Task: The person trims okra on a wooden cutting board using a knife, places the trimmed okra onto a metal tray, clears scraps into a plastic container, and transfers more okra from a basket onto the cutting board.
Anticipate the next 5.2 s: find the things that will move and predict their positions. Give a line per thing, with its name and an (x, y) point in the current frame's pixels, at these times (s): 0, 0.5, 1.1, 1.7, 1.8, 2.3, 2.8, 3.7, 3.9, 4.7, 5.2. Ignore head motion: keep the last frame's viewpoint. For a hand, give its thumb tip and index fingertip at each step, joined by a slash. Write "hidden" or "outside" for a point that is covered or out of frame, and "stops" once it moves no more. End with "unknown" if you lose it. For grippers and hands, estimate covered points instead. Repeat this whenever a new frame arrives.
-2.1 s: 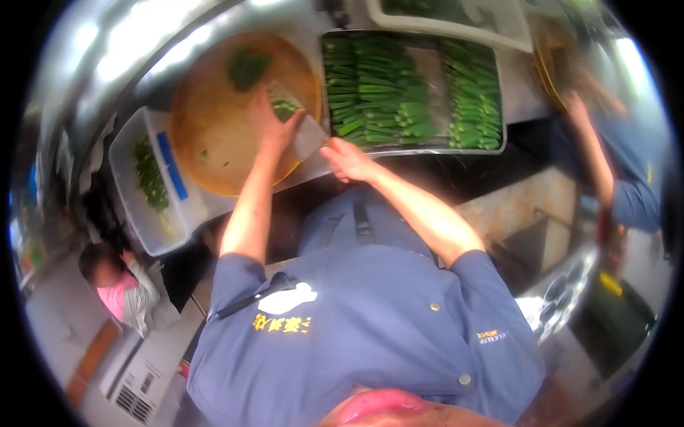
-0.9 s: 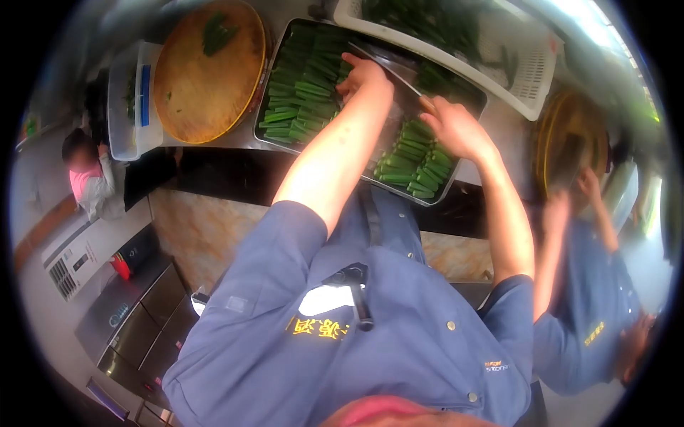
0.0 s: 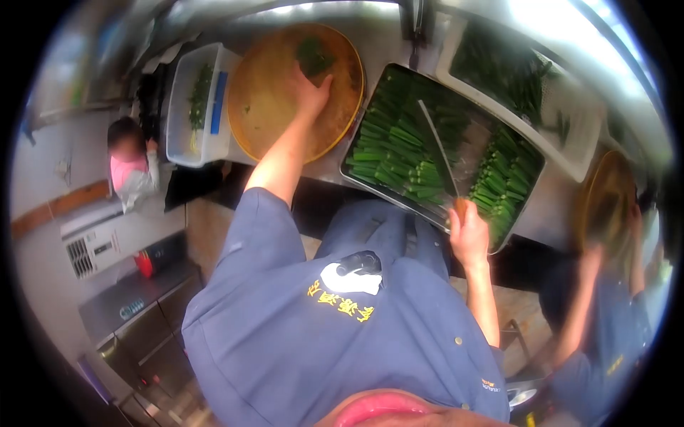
cleaver with wooden handle: (440, 155) (357, 135) (309, 105) stops
bunch of trimmed okra: (313, 58) (319, 45) (303, 158) (381, 163) (413, 169) (449, 160) (441, 143) (436, 145) stops
left hand: (328, 76)/(299, 61) (315, 57)/(309, 34) (291, 153)/(311, 148) (388, 182)/(390, 150) (416, 189)/(412, 147) (439, 168)/(449, 140) (448, 116)/(462, 112) (447, 136)/(448, 106) (453, 126)/(461, 103) (410, 138)/(411, 124) (413, 191)/(431, 180)
right hand: (453, 210)/(462, 199) (371, 178)/(376, 165) (298, 119)/(300, 110) (384, 170)/(399, 150) (402, 185)/(416, 164) (443, 168)/(453, 154) (437, 155)/(464, 135) (466, 149)/(473, 136) (468, 145)/(474, 133) (459, 157)/(473, 140) (432, 203)/(443, 179)

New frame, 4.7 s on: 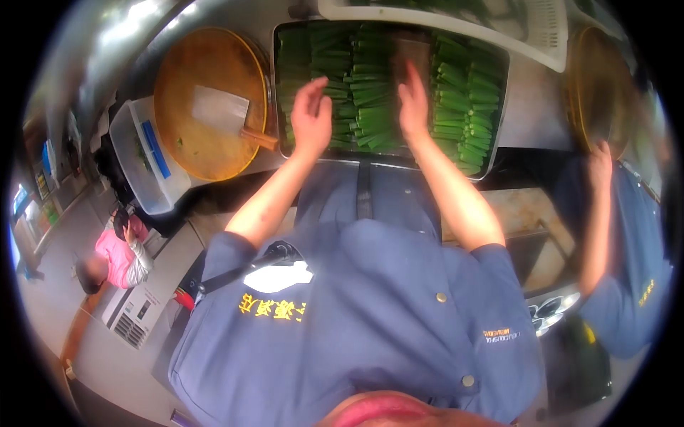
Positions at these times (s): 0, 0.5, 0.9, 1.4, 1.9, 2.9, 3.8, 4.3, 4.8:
handful of untrimmed okra: hidden hidden hidden hidden hidden hidden outside (464, 4) (449, 1)
left hand: (328, 98)/(322, 82) (360, 148)/(373, 130) (378, 158)/(383, 137) (355, 173)/(354, 154) (302, 175)/(291, 160) (344, 103)/(340, 85) (403, 2)/outside (420, 10)/(481, 3) (433, 3)/outside
right hand: (399, 89)/(408, 64) (390, 150)/(391, 120) (386, 143)/(383, 132) (382, 151)/(384, 140) unknown

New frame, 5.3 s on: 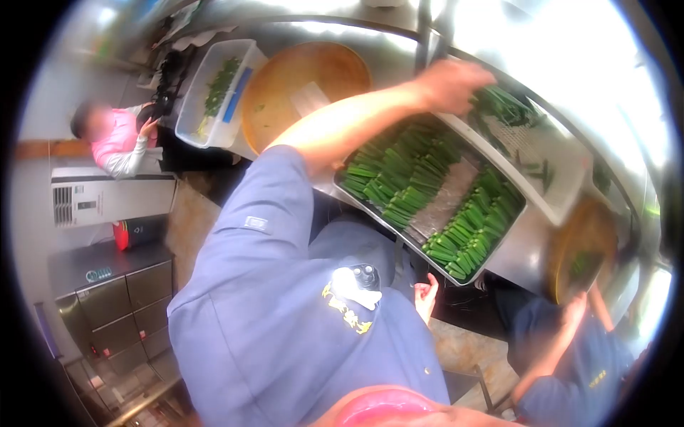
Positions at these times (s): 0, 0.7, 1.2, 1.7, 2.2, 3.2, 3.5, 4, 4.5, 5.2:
cleaver with wooden handle: (310, 100) (310, 100) (310, 100) (310, 100) (310, 100) (310, 100) (310, 100) (314, 117) (320, 127) (313, 129)
handful of untrimmed okra: (498, 102) (249, 95) (241, 130) stops
single okra pod: hidden (264, 140) (274, 136) (277, 135) (278, 135) (265, 138) (280, 130) (280, 122) (294, 108) (300, 136)
left hand: (470, 103)/(490, 83) (273, 107)/(266, 83) (272, 137)/(272, 130) (274, 137)/(274, 129) (276, 137)/(275, 129) (272, 134)/(269, 128) (277, 133)/(275, 127) (275, 127)/(269, 117) (287, 118)/(290, 111) (294, 120)/(294, 112)
right hand: (417, 286)/(430, 274) (343, 271)/(345, 268) (182, 230)/(181, 214) (201, 252)/(191, 216) (200, 271)/(190, 224) (198, 243)/(193, 218) (207, 239)/(192, 218) (313, 158)/(315, 138) (325, 170)/(336, 147) (315, 174)/(326, 160)

